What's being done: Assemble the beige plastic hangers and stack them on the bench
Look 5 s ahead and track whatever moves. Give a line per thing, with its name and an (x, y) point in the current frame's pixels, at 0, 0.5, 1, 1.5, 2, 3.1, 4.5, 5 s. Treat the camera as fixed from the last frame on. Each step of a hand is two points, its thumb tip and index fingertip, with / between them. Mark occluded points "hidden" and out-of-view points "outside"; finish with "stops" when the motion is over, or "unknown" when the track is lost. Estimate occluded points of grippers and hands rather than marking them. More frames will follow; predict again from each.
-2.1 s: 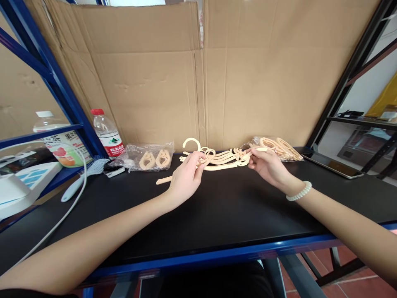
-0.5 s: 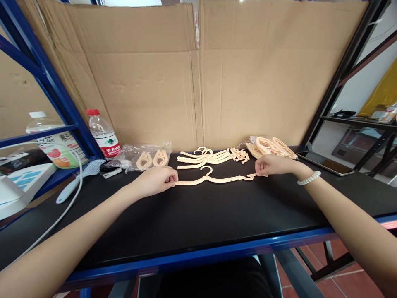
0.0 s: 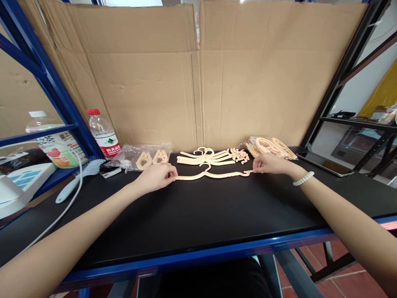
left hand: (175, 178)/(174, 180) (175, 179)/(176, 175) (175, 177)/(172, 180) (174, 176)/(172, 179) (170, 171)/(167, 172) (171, 172)/(169, 174) (190, 163)/(192, 165) (187, 159)/(190, 160)
right hand: (254, 172)/(256, 173) (253, 174)/(255, 172) (252, 172)/(255, 171) (251, 170)/(254, 171) (253, 162)/(254, 163) (253, 157)/(252, 155) unknown

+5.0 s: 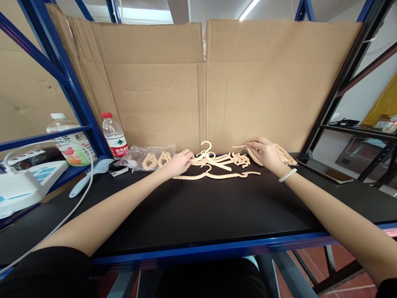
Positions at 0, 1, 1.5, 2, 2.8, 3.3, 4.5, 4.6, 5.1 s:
beige plastic hanger body: (206, 156) (206, 158) (205, 160) (204, 163) (204, 165) (202, 163) (197, 157) (196, 155) (207, 174)
beige hooked hanger end piece: (243, 147) (242, 144) (245, 150) (244, 156) (242, 157) (242, 156) (247, 154) (250, 153) (252, 178)
left hand: (190, 161)/(193, 162) (189, 171)/(191, 171) (188, 172)/(195, 171) (189, 173)/(193, 172) (188, 173)/(193, 173) (189, 174)/(193, 173) (189, 171)/(190, 174) (189, 170)/(191, 169) (189, 181)/(191, 182)
right hand: (250, 146)/(244, 146) (241, 154)/(245, 157) (238, 165)/(242, 165) (240, 165)/(243, 166) (238, 168)/(240, 168) (236, 169)/(238, 168) (249, 152)/(243, 153) (252, 153)/(247, 153) (251, 179)/(254, 178)

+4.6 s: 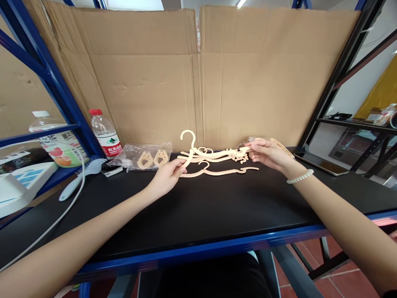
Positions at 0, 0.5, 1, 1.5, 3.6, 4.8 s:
beige plastic hanger body: (194, 152) (205, 172) stops
beige hooked hanger end piece: (248, 149) (251, 174) stops
left hand: (186, 168)/(188, 167) (187, 179)/(189, 180) (186, 179)/(189, 178) (185, 178)/(190, 178) (183, 172)/(187, 169) (179, 163)/(183, 159)
right hand: (251, 149)/(245, 148) (250, 175)/(252, 174) (252, 174)/(252, 173) (252, 173)/(254, 173) (270, 157)/(266, 160) (250, 150)/(247, 150)

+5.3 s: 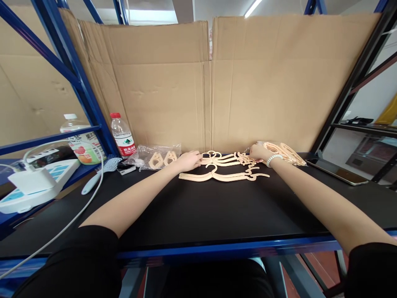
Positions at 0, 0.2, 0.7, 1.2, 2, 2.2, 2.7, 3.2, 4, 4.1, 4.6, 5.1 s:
beige plastic hanger body: (212, 161) (211, 161) (210, 145) (210, 160) (210, 165) (210, 166) (211, 168) (209, 165) (205, 161) (203, 160) (211, 167) (214, 176)
beige hooked hanger end piece: (249, 155) (250, 153) (248, 142) (263, 157) (255, 163) (254, 164) (251, 167) (251, 164) (258, 162) (259, 162) (259, 177) (264, 184)
left hand: (199, 165)/(201, 162) (199, 163)/(200, 164) (197, 151)/(201, 150) (196, 174)/(196, 179) (198, 175)/(198, 178) (197, 175)/(197, 179) (197, 176)/(199, 179) (195, 176)/(196, 181) (195, 174)/(191, 180) (194, 173)/(190, 179) (199, 181)/(199, 179) (199, 186)/(200, 188)
right hand: (254, 160)/(253, 161) (255, 160)/(253, 162) (254, 148)/(255, 149) (250, 168)/(249, 164) (248, 173)/(251, 172) (248, 173)/(252, 173) (248, 178)/(251, 175) (243, 178)/(247, 176) (260, 155)/(258, 157) (262, 158)/(259, 157) (259, 180)/(258, 179) (262, 188)/(264, 186)

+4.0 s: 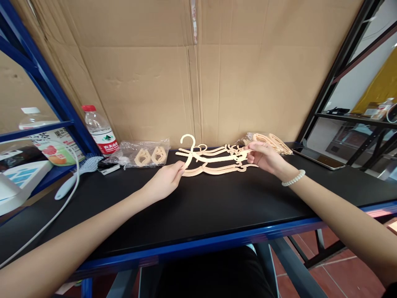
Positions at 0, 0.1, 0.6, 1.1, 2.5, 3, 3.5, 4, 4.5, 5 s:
beige plastic hanger body: (194, 155) (191, 154) (200, 161) (203, 170) stops
beige hooked hanger end piece: (247, 153) (248, 154) (248, 168) (253, 175) (252, 168) stops
black smartphone: (318, 158) (318, 158) (318, 158) (318, 158) (318, 158) (319, 153) (320, 150) (318, 149) (318, 151) hidden
left hand: (184, 169)/(180, 176) (183, 169)/(179, 175) (188, 177)/(188, 174) (189, 181)/(190, 183) (186, 179)/(191, 175) (184, 178)/(189, 174) (185, 177)/(190, 174) (185, 177)/(190, 174) (185, 177)/(190, 174) (183, 172)/(187, 170)
right hand: (249, 146)/(247, 148) (251, 149)/(249, 148) (248, 171)/(248, 170) (252, 179)/(253, 176) (272, 135)/(271, 138) unknown

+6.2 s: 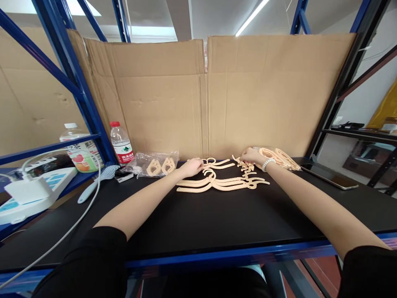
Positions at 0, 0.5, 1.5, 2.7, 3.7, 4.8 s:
beige plastic hanger body: (209, 166) (209, 153) (202, 167) (203, 169) (197, 165) (212, 184)
beige hooked hanger end piece: (239, 160) (235, 149) (246, 164) (242, 165) (252, 165) (263, 187)
left hand: (203, 167)/(202, 169) (200, 158)/(201, 158) (196, 176)/(195, 177) (194, 179)/(195, 181) (193, 177)/(194, 177) (199, 193)/(200, 194)
right hand: (241, 163)/(244, 163) (241, 154)/(241, 150) (240, 169)/(244, 171) (235, 178)/(242, 176) (252, 160)/(253, 160) (268, 190)/(269, 188)

